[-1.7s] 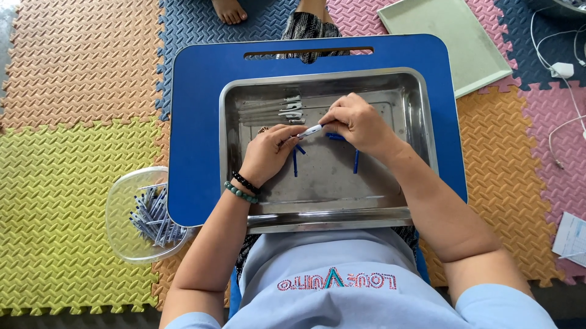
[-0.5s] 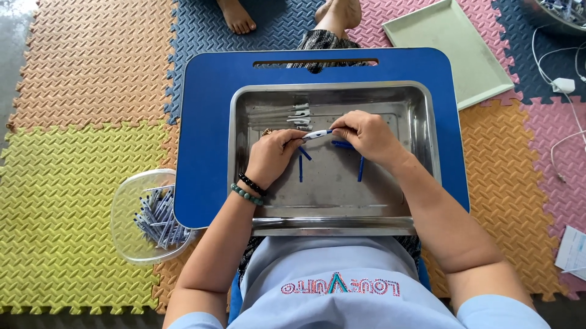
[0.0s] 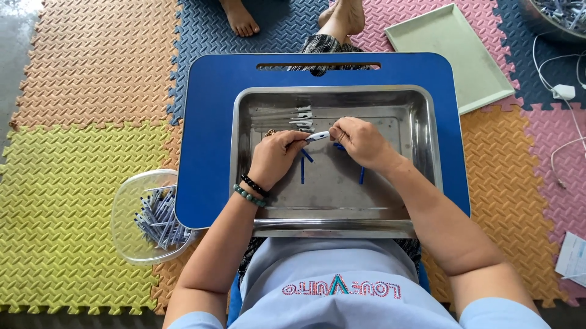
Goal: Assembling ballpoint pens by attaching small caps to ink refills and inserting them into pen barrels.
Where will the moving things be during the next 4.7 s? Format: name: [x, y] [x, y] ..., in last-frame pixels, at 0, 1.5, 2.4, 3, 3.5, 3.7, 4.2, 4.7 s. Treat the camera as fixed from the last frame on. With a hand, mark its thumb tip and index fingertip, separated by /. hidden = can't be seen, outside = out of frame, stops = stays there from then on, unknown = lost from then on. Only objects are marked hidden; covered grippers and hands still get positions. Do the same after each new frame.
clear pen barrel with white top: [292, 129] [292, 129] [299, 128] [288, 124] [297, 131] [300, 132] [303, 135] [299, 132]
left hand: [304, 143]/[308, 138] [260, 116]/[265, 110] [304, 128]/[302, 115] [291, 125]/[289, 112] [301, 133]/[299, 119] [303, 137]/[303, 123] [306, 140]/[309, 126] [302, 134]/[303, 120]
right hand: [329, 129]/[335, 138] [334, 125]/[340, 125] [325, 122]/[324, 120] [323, 133]/[326, 131] [325, 114]/[327, 112] [324, 116]/[325, 115] [338, 118]/[336, 111] [374, 143]/[382, 143]

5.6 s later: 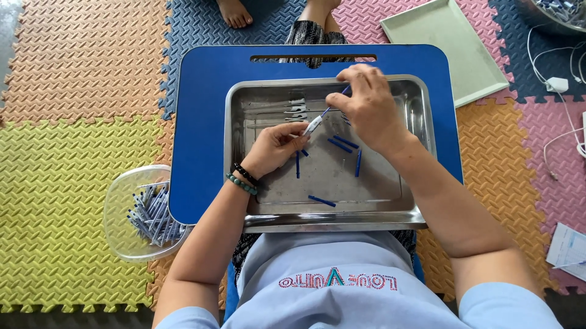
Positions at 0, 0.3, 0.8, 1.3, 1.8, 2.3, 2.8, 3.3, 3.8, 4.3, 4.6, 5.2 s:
clear pen barrel with white top: [304, 135] [295, 126] [293, 126] [298, 130] [300, 130] [300, 131] [303, 132] [303, 133] [145, 156] hidden hidden hidden
clear pen barrel with white top: hidden hidden hidden hidden hidden hidden hidden hidden [277, 126] [277, 126] [286, 122] [303, 129]
short blue pen plunger: [345, 142] [345, 142] [337, 127] [327, 113] [330, 114] [326, 119] hidden hidden hidden hidden hidden hidden
thin blue ink refill: [334, 102] [294, 139] hidden hidden hidden hidden hidden hidden hidden hidden hidden hidden
left hand: [304, 141]/[307, 126] [297, 126]/[299, 112] [297, 128]/[298, 115] [300, 133]/[304, 120] [300, 134]/[304, 124] [300, 135]/[302, 126] [303, 137]/[304, 130] [302, 137]/[304, 128] [149, 158]/[142, 152] [191, 123]/[190, 110] [285, 127]/[290, 119] [300, 134]/[304, 125]
right hand: [330, 95]/[327, 96] [340, 105]/[339, 94] [344, 131]/[349, 127] [333, 112]/[334, 109] [338, 110]/[339, 106] [331, 116]/[328, 116] [324, 123]/[323, 123] [325, 123]/[323, 122] [319, 183]/[325, 179] [360, 132]/[367, 129] [346, 150]/[345, 145] [324, 118]/[328, 117]

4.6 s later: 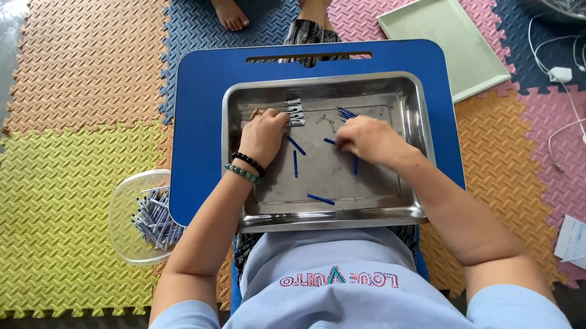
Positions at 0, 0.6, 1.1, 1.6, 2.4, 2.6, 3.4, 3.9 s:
clear pen barrel with white top: [282, 123] [299, 130] [301, 135] [300, 133] [294, 130] [295, 131] [290, 127] [295, 133]
short blue pen plunger: [332, 142] [332, 142] [332, 142] [332, 142] [332, 142] [332, 142] [332, 142] [326, 123]
left hand: [282, 128]/[286, 120] [297, 135]/[300, 126] [297, 138]/[302, 129] [298, 137]/[302, 125] [299, 136]/[297, 120] [298, 136]/[299, 120] [294, 129]/[292, 112] [300, 137]/[300, 122]
right hand: [343, 150]/[342, 145] [320, 118]/[324, 117] [319, 123]/[321, 121] [319, 119]/[318, 118] [330, 111]/[329, 110] [327, 115]/[326, 115] [326, 111]/[329, 101] [330, 125]/[329, 123]

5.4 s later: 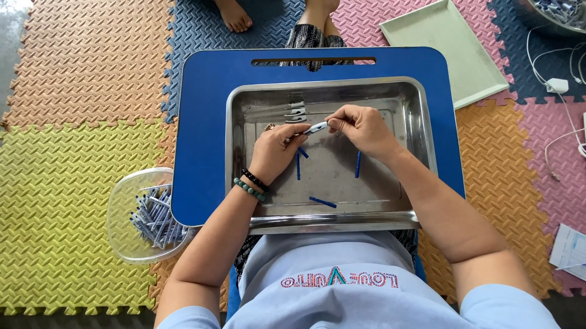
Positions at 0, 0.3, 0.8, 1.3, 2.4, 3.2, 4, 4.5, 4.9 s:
clear pen barrel with white top: [282, 120] [282, 120] [282, 120] [282, 120] [282, 120] [281, 123] [304, 134] [296, 125] [297, 122]
left hand: [304, 137]/[308, 125] [307, 138]/[310, 128] [306, 140]/[311, 131] [310, 140]/[313, 130] [160, 148]/[148, 136] [276, 133]/[275, 120] [301, 139]/[305, 131] [296, 131]/[300, 119] [297, 130]/[299, 114]
right hand: [330, 120]/[327, 124] [327, 125]/[328, 127] [327, 127]/[329, 133] [332, 116]/[342, 136] [334, 131]/[336, 126] [337, 120]/[337, 116] [332, 118]/[334, 117] [362, 120]/[361, 112] [363, 129]/[365, 122]

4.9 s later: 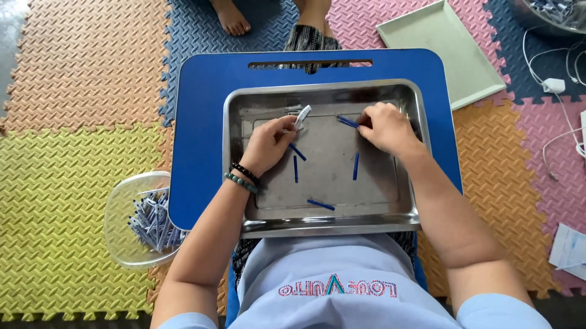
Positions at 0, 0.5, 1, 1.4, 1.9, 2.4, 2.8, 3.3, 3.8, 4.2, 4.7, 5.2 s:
short blue pen plunger: [320, 205] [320, 205] [320, 205] [320, 205] [320, 205] [318, 196] [330, 132] stops
short blue pen plunger: [355, 166] [355, 166] [355, 166] [355, 166] [355, 166] [355, 166] [355, 166] [355, 166] [328, 113] [327, 115] [334, 109] [331, 108]
thin blue ink refill: hidden [338, 111] [340, 109] [341, 110] [322, 109] [287, 134] hidden hidden hidden hidden hidden hidden
left hand: [295, 134]/[297, 118] [295, 135]/[300, 118] [295, 136]/[301, 121] [295, 136]/[302, 120] [298, 132]/[306, 118] [285, 122]/[288, 109] [292, 127]/[294, 115] [291, 129]/[294, 116] [295, 135]/[300, 120] stops
right hand: [362, 131]/[364, 124] [343, 111]/[343, 108] [346, 108]/[345, 107] [346, 108]/[346, 108] [323, 111]/[312, 97] [322, 204]/[324, 190] [336, 136]/[335, 132] [362, 168]/[354, 162] [330, 121]/[327, 110] [331, 121]/[328, 115] [332, 115]/[333, 89] [335, 104]/[331, 99]

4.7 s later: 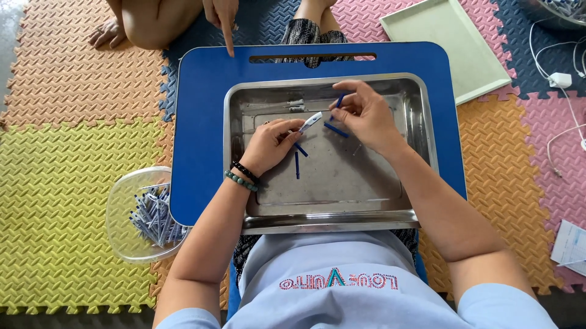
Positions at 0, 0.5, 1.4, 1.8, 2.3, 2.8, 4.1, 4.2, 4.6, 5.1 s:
clear pen barrel with white top: [280, 127] [280, 127] [280, 127] [280, 127] [280, 127] [280, 127] [280, 127] [280, 127] [287, 132] [304, 137]
short blue pen plunger: [337, 106] [334, 105] [327, 118] [329, 117] hidden hidden hidden hidden hidden hidden
left hand: [297, 133]/[304, 120] [298, 133]/[303, 120] [298, 132]/[304, 126] [297, 131]/[302, 126] [299, 133]/[303, 126] [299, 133]/[304, 129] [228, 120]/[232, 111] [266, 128]/[269, 121] [284, 134]/[283, 132] [301, 142]/[305, 137]
right hand: [334, 112]/[335, 86] [337, 101]/[333, 96] [331, 114]/[327, 117] [332, 118]/[330, 116] [329, 117]/[331, 119] [329, 121]/[331, 123] [348, 142]/[354, 141] [347, 136]/[351, 133] [345, 126]/[347, 122] [332, 128]/[333, 124]

